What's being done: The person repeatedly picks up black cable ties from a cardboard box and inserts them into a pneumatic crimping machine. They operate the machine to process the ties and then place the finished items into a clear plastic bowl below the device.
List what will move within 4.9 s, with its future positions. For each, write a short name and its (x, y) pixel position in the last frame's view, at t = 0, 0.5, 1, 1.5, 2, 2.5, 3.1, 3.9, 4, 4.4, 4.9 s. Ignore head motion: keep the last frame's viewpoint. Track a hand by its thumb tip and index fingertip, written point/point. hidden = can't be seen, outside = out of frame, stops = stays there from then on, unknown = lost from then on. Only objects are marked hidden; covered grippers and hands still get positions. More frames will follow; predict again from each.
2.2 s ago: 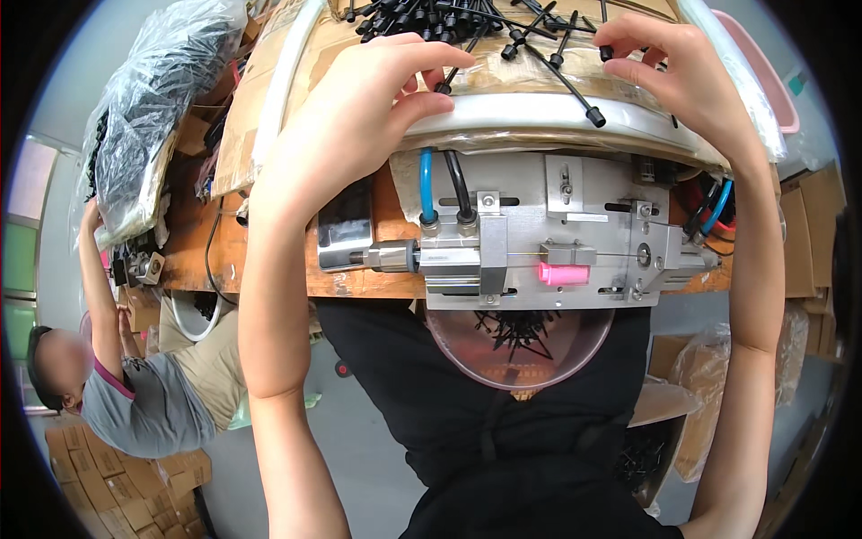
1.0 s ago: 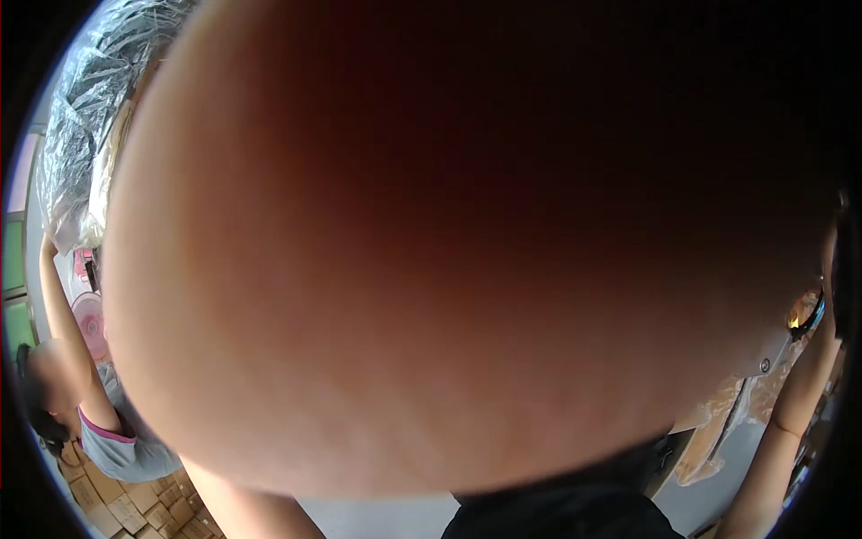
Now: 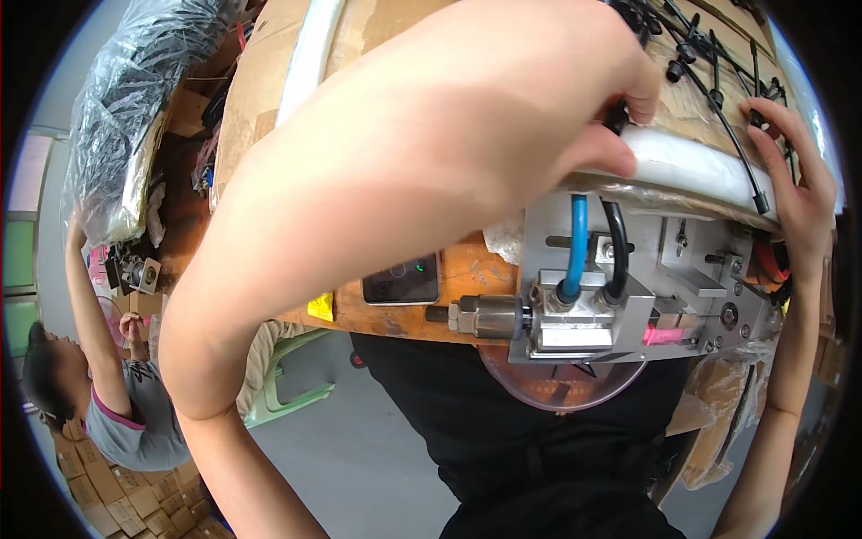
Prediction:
black cable tie: (617, 115) (666, 136) (651, 295) (654, 298) hidden hidden hidden hidden hidden hidden hidden
black cable tie: (756, 84) hidden hidden (725, 355) (649, 315) hidden hidden hidden hidden hidden hidden
black cable tie: (730, 135) (730, 135) (730, 135) (730, 135) (730, 135) (730, 135) (815, 176) (715, 371) (693, 330) (655, 312) hidden
black cable tie: hidden hidden hidden hidden hidden (632, 11) (653, 106) (647, 296) (657, 314) hidden hidden
left hand: (605, 147)/(627, 114) (593, 259)/(709, 130) (624, 371)/(659, 323) (621, 374)/(656, 321) (589, 396)/(625, 341) outside (570, 197)/(652, 143) (615, 378)/(653, 324) (613, 392)/(656, 335) (591, 409)/(644, 357) (658, 46)/(659, 18)

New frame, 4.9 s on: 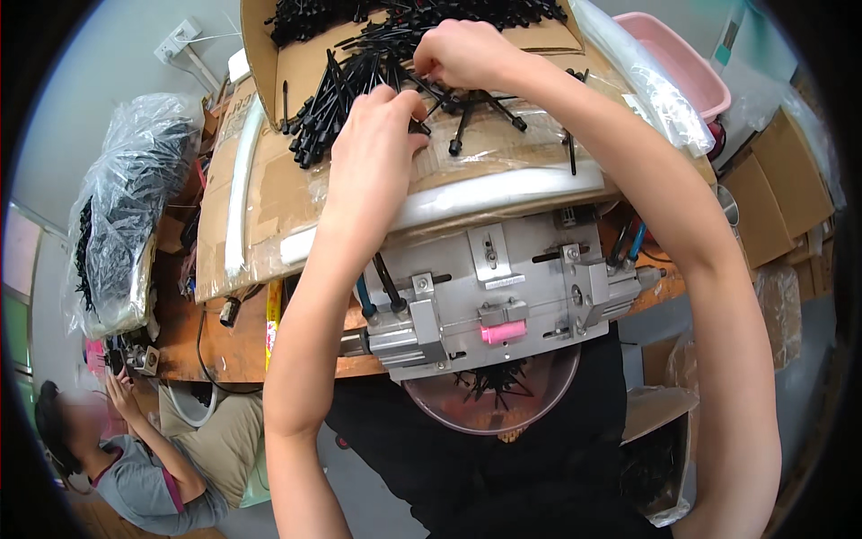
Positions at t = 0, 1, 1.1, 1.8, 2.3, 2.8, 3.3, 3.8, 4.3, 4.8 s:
black cable tie: (420, 125) (526, 294) (527, 296) (541, 368) (504, 309) (514, 338) hidden hidden hidden hidden
short black plastic sleeve: hidden (551, 239) (553, 241) (547, 324) (501, 290) hidden hidden hidden hidden hidden
black cable tie: hidden hidden hidden hidden hidden hidden (405, 137) (491, 310) (499, 307) hidden
black cable tie: hidden (523, 120) (523, 120) (523, 120) (523, 120) (523, 120) (498, 119) (636, 170) (615, 267) (505, 321)
left hand: (420, 135)/(415, 114) (492, 354)/(520, 313) (492, 355)/(521, 315) (538, 424)/(541, 373) (509, 368)/(506, 318) (500, 299)/(508, 230) (417, 188)/(420, 161) (484, 381)/(495, 332) (497, 380)/(503, 324) (484, 399)/(479, 341)
right hand: (438, 74)/(428, 67) (552, 242)/(531, 241) (552, 246)/(531, 244) (542, 336)/(530, 330) (599, 306)/(582, 292) (601, 201)/(595, 186) (529, 108)/(520, 95) (634, 167)/(617, 133) (591, 341)/(603, 310) (511, 379)/(508, 331)

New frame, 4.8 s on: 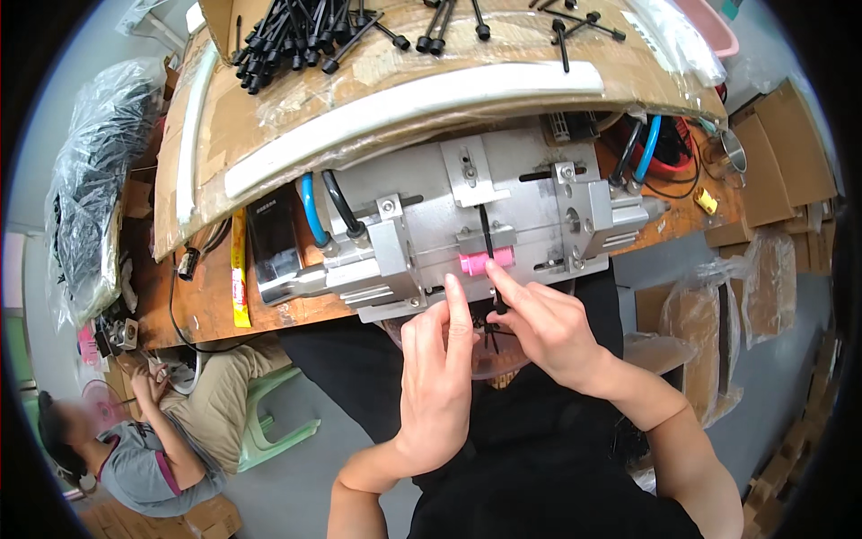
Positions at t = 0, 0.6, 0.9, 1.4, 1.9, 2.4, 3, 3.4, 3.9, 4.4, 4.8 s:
black cable tie: (353, 42) (355, 42) (336, 80) (481, 202) (522, 232) (485, 237) (485, 230) hidden hidden hidden hidden
short black plastic sleeve: hidden hidden hidden (516, 162) (557, 165) (479, 213) (482, 215) hidden hidden hidden hidden
black cable tie: (432, 24) (432, 24) (432, 24) (432, 24) (432, 24) (432, 24) (432, 24) (418, 32) (478, 234) (483, 232) hidden
black cable tie: (444, 24) (444, 24) (444, 24) (444, 24) (444, 24) (444, 24) (444, 24) (435, 4) (641, 40) (600, 243) (490, 251)
left hand: (467, 342)/(457, 273) (332, 69)/(337, 59) (318, 128)/(328, 111) (469, 284)/(488, 220) (479, 309)/(520, 256) (498, 322)/(498, 261) (490, 308)/(491, 237) (412, 51)/(420, 27) (478, 317)/(488, 253) (486, 321)/(489, 253) (471, 354)/(471, 283)
right hand: (498, 319)/(491, 261) outside (388, 2)/outside (513, 119)/(495, 135) (530, 168)/(521, 178) (539, 214)/(522, 203) (586, 187)/(573, 178) (440, 57)/(445, 39) (639, 49)/(617, 24) (572, 281)/(592, 231) (501, 317)/(495, 262)

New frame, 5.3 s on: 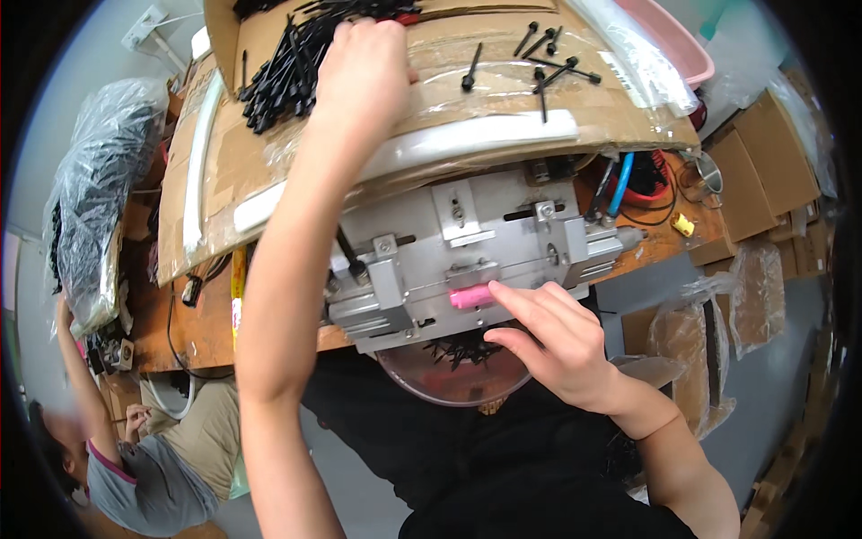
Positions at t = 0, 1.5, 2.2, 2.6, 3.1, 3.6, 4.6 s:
bunch of black cable ties: (287, 78) (312, 64) (429, 51) (424, 48) (396, 68) (394, 79) (394, 79)
black cable tie: hidden hidden hidden hidden hidden (354, 38) (454, 266)
black cable tie: hidden hidden hidden hidden hidden (456, 26) (626, 74)
left hand: (407, 70)/(394, 48) (271, 42)/(270, 38) (407, 38)/(356, 32) (410, 96)/(418, 66) (320, 97)/(329, 83) (353, 49)/(352, 34) (471, 342)/(466, 288)
right hand: (496, 336)/(500, 283) (352, 65)/(374, 51) (463, 49)/(457, 18) (458, 81)/(455, 59) (480, 94)/(480, 72) (467, 39)/(471, 35) (629, 60)/(601, 55)

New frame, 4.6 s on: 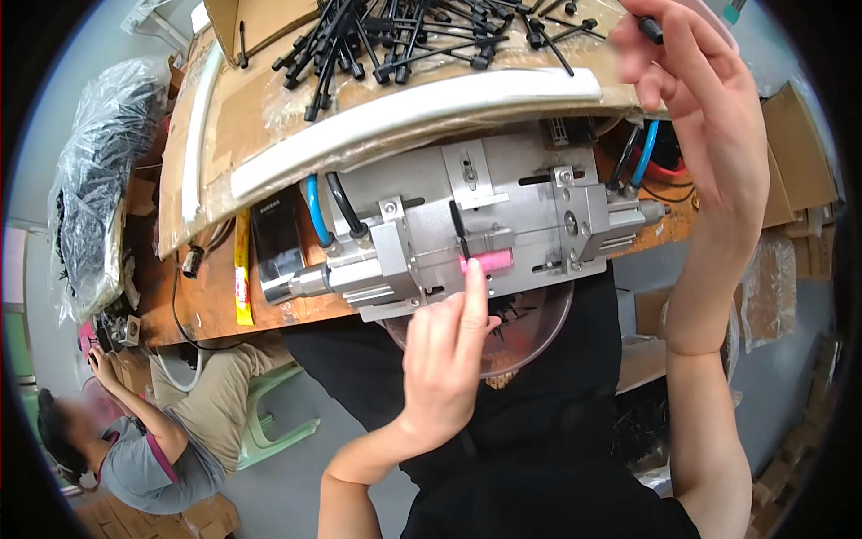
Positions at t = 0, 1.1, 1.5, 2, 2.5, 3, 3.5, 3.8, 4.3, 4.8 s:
black cable tie: (459, 232) (497, 256) hidden hidden hidden hidden hidden hidden hidden hidden
black cable tie: (649, 27) (523, 261) (489, 250) hidden hidden hidden hidden hidden hidden hidden
black cable tie: hidden hidden (398, 59) (477, 236) (490, 231) hidden hidden hidden hidden hidden
black cable tie: hidden hidden hidden hidden hidden (401, 57) (385, 107) (373, 148) (516, 234) (525, 271)
black cable tie: hidden hidden hidden hidden (441, 54) (441, 54) (441, 54) (438, 33) (497, 153) (536, 266)
left hand: (478, 314)/(471, 257) (432, 160)/(461, 116) (375, 78)/(397, 60) (473, 320)/(474, 257) (490, 312)/(494, 250) (404, 72)/(390, 52) outside (411, 238)/(387, 141) (504, 321)/(514, 255) (348, 107)/(354, 77)
right hand: (652, 11)/(620, 6) (522, 318)/(528, 265) (499, 317)/(491, 260) (404, 37)/(396, 26) outside (498, 318)/(497, 274) (505, 229)/(501, 174) (476, 37)/(486, 25) (675, 47)/(654, 25) (533, 322)/(541, 271)

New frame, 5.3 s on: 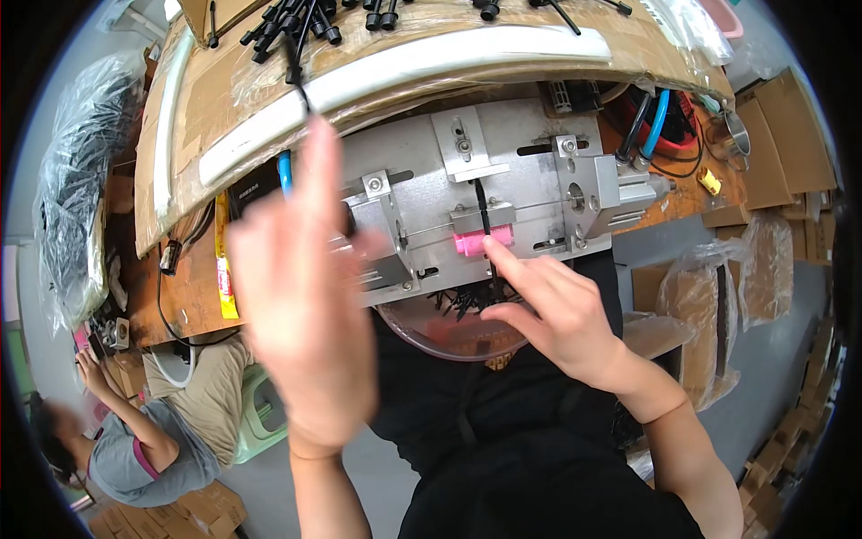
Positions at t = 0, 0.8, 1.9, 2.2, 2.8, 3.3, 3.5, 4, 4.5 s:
black cable tie: (303, 94) (480, 213) (476, 236) (483, 226) hidden hidden hidden hidden hidden
black cable tie: hidden hidden hidden (679, 51) outside outside outside outside (514, 221)
black cable tie: hidden hidden hidden hidden (292, 31) (275, 54) (292, 67) (439, 199) (474, 228)
left hand: (349, 239)/(328, 135) (493, 305)/(493, 229) (484, 315)/(483, 250) (484, 305)/(486, 242) (288, 34)/(299, 9) (263, 63)/(266, 42) (308, 130)/(291, 68) (453, 283)/(449, 218) (415, 206)/(428, 133)
right hand: (494, 307)/(491, 238) (538, 288)/(555, 213) unknown

